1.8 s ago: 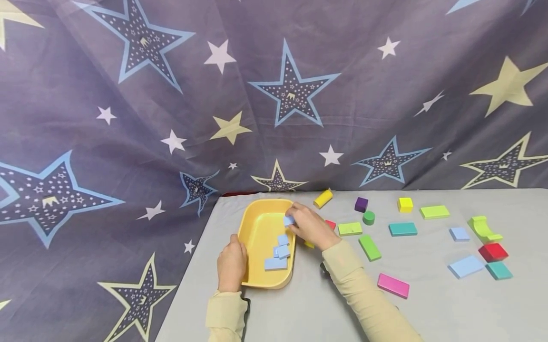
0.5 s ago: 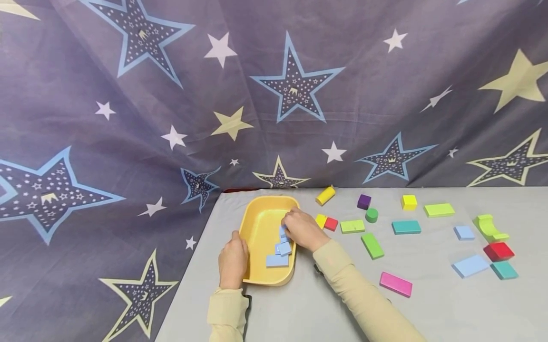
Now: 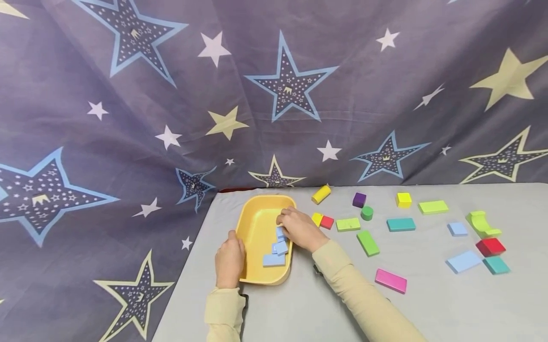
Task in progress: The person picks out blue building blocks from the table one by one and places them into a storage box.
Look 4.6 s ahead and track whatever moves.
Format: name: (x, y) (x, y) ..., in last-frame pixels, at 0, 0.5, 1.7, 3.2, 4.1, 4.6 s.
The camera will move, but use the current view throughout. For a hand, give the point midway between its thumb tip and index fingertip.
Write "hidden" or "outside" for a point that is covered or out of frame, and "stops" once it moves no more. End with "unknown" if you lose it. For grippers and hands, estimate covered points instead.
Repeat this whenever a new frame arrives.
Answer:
right hand: (273, 225) (280, 223) (311, 221) (352, 229) (384, 231) (402, 229)

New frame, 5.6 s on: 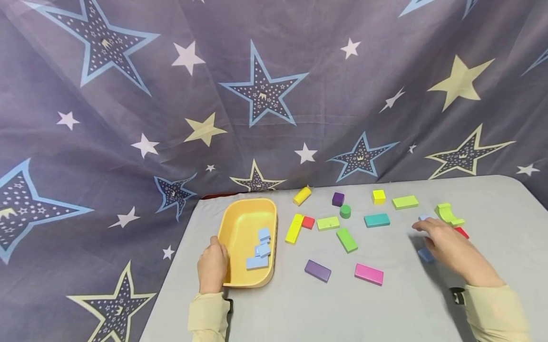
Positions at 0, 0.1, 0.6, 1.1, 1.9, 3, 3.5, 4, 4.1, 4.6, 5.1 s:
long light blue block: (429, 254) (429, 254) (429, 254) (433, 252) (429, 247) (414, 235) (395, 229) (376, 227) (373, 227) (357, 227) (345, 227)
right hand: (410, 233) (413, 234) (414, 245) (425, 253) (418, 249) (402, 234) (384, 228) (367, 227) (363, 226) (349, 227) (338, 227)

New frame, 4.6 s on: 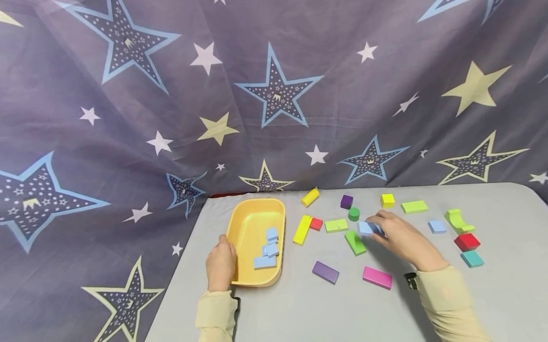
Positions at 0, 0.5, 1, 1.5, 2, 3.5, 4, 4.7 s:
long light blue block: (370, 229) (358, 228) (352, 230) (345, 228) (337, 228) (321, 227) (313, 228) (307, 229)
right hand: (359, 229) (348, 229) (343, 229) (337, 229) (327, 228) (312, 229) (305, 230) (298, 231)

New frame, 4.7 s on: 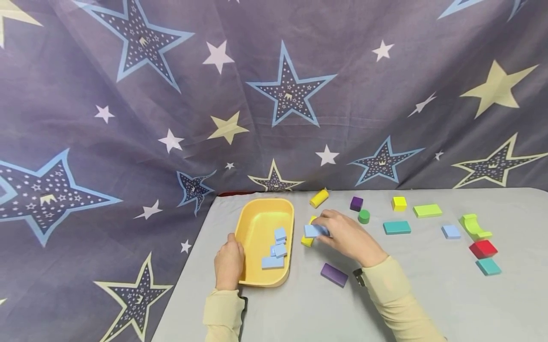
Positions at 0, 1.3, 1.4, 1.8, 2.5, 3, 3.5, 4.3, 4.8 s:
long light blue block: (316, 231) (297, 237) (296, 237) (289, 241) (281, 245) (277, 247) (273, 253) (269, 274) (269, 274)
right hand: (307, 232) (288, 238) (286, 239) (281, 242) (274, 246) (269, 249) stops

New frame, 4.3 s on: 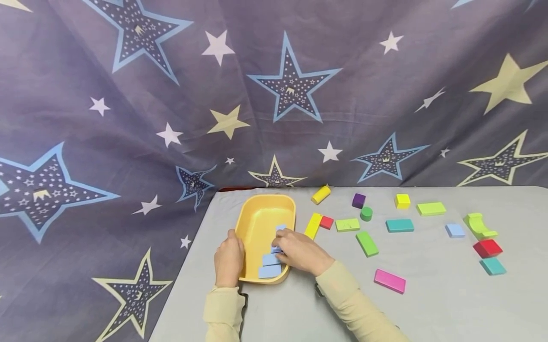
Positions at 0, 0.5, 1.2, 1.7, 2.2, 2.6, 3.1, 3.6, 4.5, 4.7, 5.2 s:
right hand: (269, 251) (272, 249) (287, 243) (305, 238) (323, 232) (336, 227) (349, 225) (363, 224) (397, 218) (402, 218) (418, 220)

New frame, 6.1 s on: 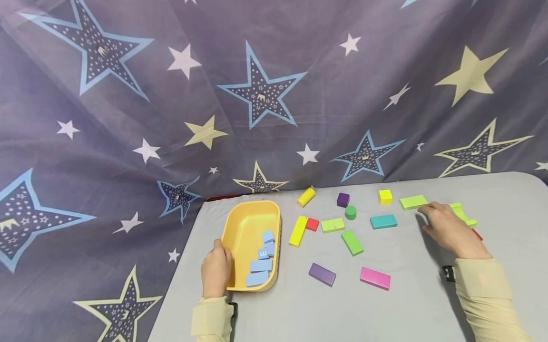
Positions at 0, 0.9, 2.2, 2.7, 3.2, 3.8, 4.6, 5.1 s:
square light blue block: hidden (428, 221) (401, 209) (383, 209) (365, 212) (350, 213) (326, 213) (314, 217)
right hand: (412, 218) (417, 219) (388, 207) (370, 207) (353, 210) (340, 210) (317, 212) (306, 218)

